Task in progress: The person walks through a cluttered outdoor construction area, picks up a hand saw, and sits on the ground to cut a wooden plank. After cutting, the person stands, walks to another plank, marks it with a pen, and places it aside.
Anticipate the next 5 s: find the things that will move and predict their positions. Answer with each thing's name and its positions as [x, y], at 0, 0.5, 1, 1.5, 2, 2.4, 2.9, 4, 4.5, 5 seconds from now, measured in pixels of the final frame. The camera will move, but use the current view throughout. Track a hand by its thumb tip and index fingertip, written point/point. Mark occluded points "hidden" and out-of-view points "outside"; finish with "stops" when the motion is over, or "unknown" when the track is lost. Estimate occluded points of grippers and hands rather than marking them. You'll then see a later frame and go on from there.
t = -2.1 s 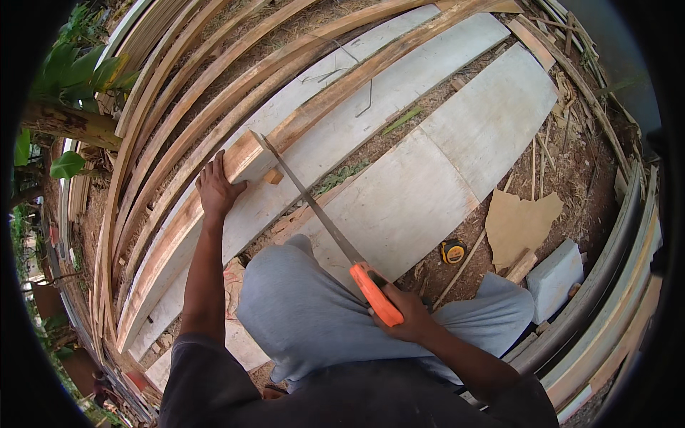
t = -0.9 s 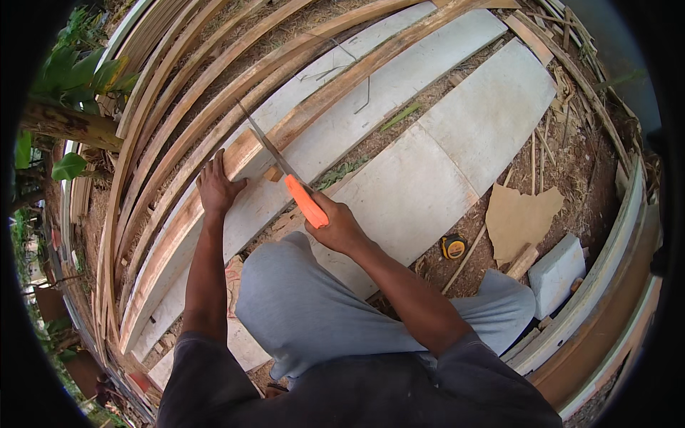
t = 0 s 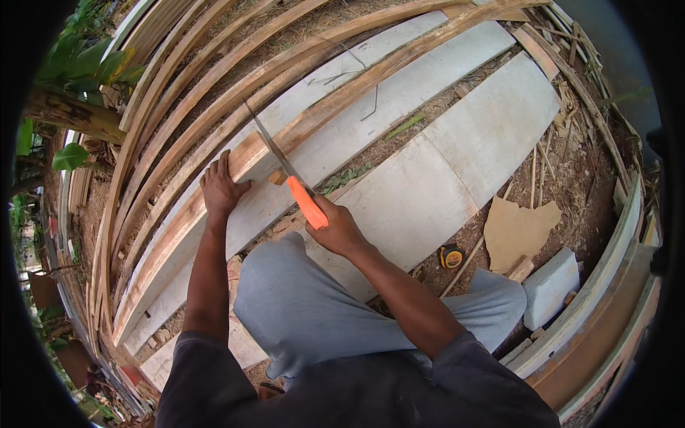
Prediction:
hand saw with orange handle: [287, 169] [299, 185] [285, 166] [322, 211] [286, 172] [275, 172] [263, 191] [208, 211] [208, 211] [200, 224]
white and tan plank with timber edge: [184, 223] [185, 227] [187, 228] [191, 227] [189, 233] [194, 227] [182, 239] [164, 255] [164, 259] [158, 259]
left hand: [247, 184]/[226, 152] [249, 187]/[227, 153] [248, 191]/[226, 160] [250, 199]/[230, 166] [255, 201]/[232, 168] [259, 206]/[236, 168] [234, 221]/[215, 186] [220, 231]/[200, 193] [209, 247]/[190, 215] [209, 231]/[193, 202]
right hand: [311, 232]/[319, 219] [326, 253]/[332, 238] [302, 217]/[306, 205] [352, 292]/[359, 283] [307, 229]/[313, 215] [310, 236]/[316, 226] [285, 251]/[291, 240] [262, 218]/[258, 212] [298, 271]/[294, 241] [261, 270]/[262, 235]

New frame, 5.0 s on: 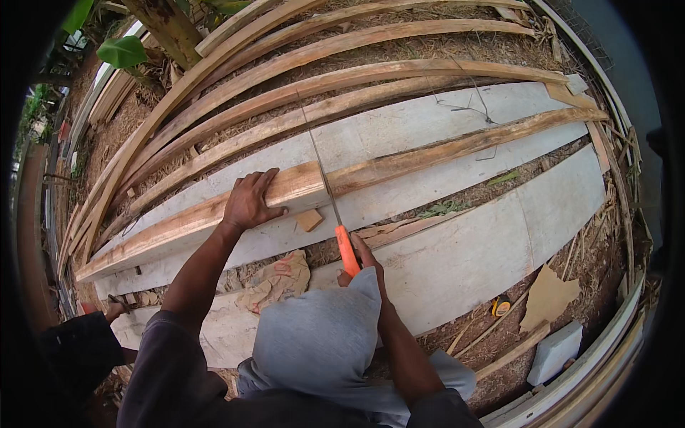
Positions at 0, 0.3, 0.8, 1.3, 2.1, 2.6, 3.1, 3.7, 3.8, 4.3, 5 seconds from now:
hand saw with orange handle: [335, 209] [347, 257] [351, 266] [370, 305] [348, 244] [361, 276] [378, 311] [356, 262] [341, 221] [347, 232] [400, 268]
white and tan plank with timber edge: [198, 223] [194, 232] [195, 239] [202, 234] [203, 245] [203, 239] [205, 238] [204, 241] [205, 239] [205, 238] [202, 234]
left hand: [281, 212]/[272, 170] [284, 209]/[275, 165] [284, 214]/[275, 173] [283, 217]/[272, 178] [285, 226]/[274, 191] [283, 220]/[272, 182] [283, 219]/[274, 182] [284, 223]/[273, 187] [284, 221]/[273, 184] [281, 218]/[271, 180] [282, 214]/[271, 176]
right hand: [340, 277]/[354, 240] [349, 296]/[363, 262] [351, 292]/[362, 262] [365, 341]/[378, 311] [349, 287]/[361, 257] [361, 325]/[372, 294] [379, 361]/[392, 333] [361, 315]/[373, 284] [343, 269]/[356, 238] [347, 282]/[357, 253] [406, 343]/[420, 316]

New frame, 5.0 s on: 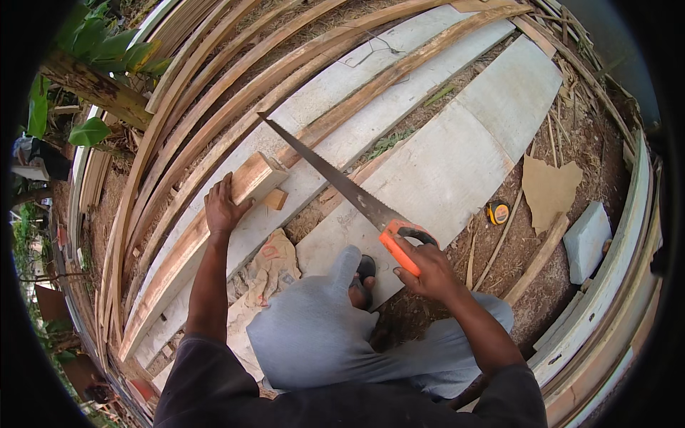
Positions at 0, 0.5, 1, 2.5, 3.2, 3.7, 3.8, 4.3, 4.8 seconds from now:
hand saw with orange handle: [359, 201] [370, 179] [347, 191] stops
white and tan plank with timber edge: [190, 242] [180, 256] [167, 278] [70, 352] [103, 349] [172, 295] [184, 285] [197, 241] [197, 241]
left hand: [250, 203]/[229, 174] [257, 200]/[234, 172] [263, 201]/[237, 171] [64, 363]/[63, 322] [107, 362]/[137, 353] [166, 388]/[190, 375] [189, 408]/[202, 401] outside outside
right hand: [399, 273]/[398, 239] [368, 234]/[360, 203] [277, 183]/[258, 166] unknown

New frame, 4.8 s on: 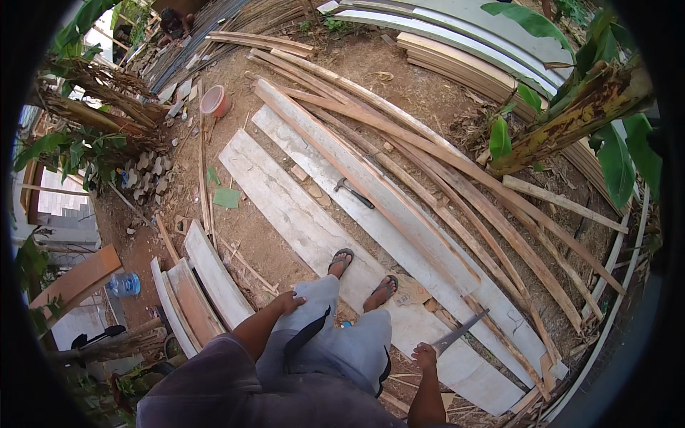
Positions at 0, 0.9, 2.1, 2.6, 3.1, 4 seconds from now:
left hand: [306, 300]/[294, 293] [234, 294]/[238, 299] [206, 220]/[212, 225] [162, 185]/[166, 188] [180, 192]/[185, 195] [183, 145]/[184, 148]
right hand: [418, 348]/[418, 344] [284, 241]/[297, 231] [253, 126]/[266, 124] [216, 115]/[224, 114] [201, 104]/[205, 105] [215, 134]/[216, 136]

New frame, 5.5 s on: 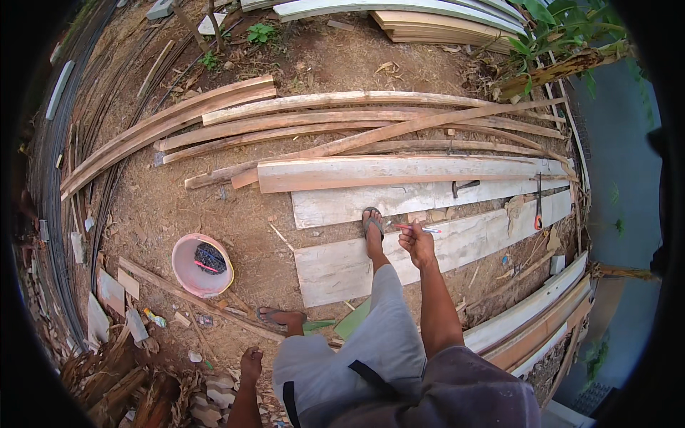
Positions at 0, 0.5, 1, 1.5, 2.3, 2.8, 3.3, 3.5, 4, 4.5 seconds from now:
white and tan plank with timber edge: [423, 171] [391, 166] [373, 178] [356, 192] [359, 192] [359, 193] [356, 195] [358, 194] [355, 196] [360, 192]
purple pen with red tip: [417, 229] [425, 200] [394, 190] [386, 191] [389, 191] [392, 193] [393, 193] [395, 195] [392, 195] [396, 205]
left hand: [258, 353]/[257, 351] [250, 176]/[235, 186] [257, 205]/[247, 219] [259, 207]/[255, 222] [259, 206]/[255, 221] [258, 207]/[252, 221] [259, 206]/[252, 221] [260, 206]/[253, 220] [261, 205]/[256, 220] [262, 211]/[248, 222]
right hand: [417, 220]/[410, 229] [420, 196]/[415, 195] [380, 189]/[380, 189] [373, 191]/[374, 191] [376, 192]/[376, 193] [379, 191]/[379, 193] [380, 191]/[380, 193] [380, 193]/[380, 196] [376, 194]/[377, 196] [381, 206]/[382, 207]

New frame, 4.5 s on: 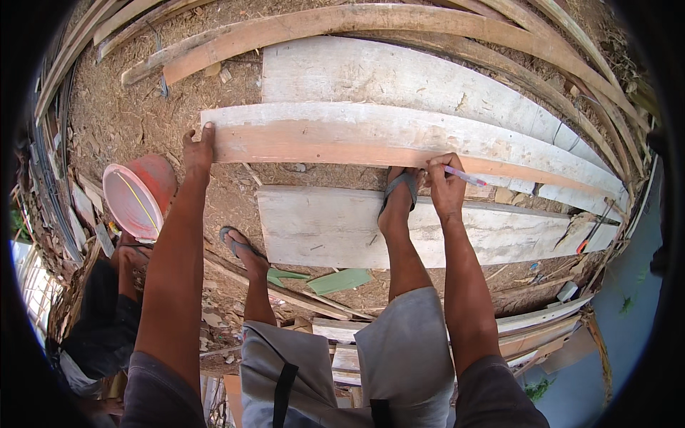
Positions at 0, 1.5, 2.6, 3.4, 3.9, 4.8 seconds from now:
white and tan plank with timber edge: [401, 136] [424, 105] stops
purple pen with red tip: [460, 174] [102, 60] [84, 153] [65, 108] [83, 30] [104, 14]
white-faced wooden plank: [104, 6] [104, 6] [90, 35] [94, 35] [89, 44] [85, 44]
left hand: [210, 122]/[195, 133] [147, 324]/[156, 323] [68, 71]/[72, 52] [78, 27]/[85, 39] [82, 54]/[87, 42] unknown
right hand: [433, 164]/[434, 166] [92, 75]/[108, 45] [85, 150]/[97, 143] [71, 92]/[79, 107] [81, 34]/[86, 35] [100, 22]/[102, 22]

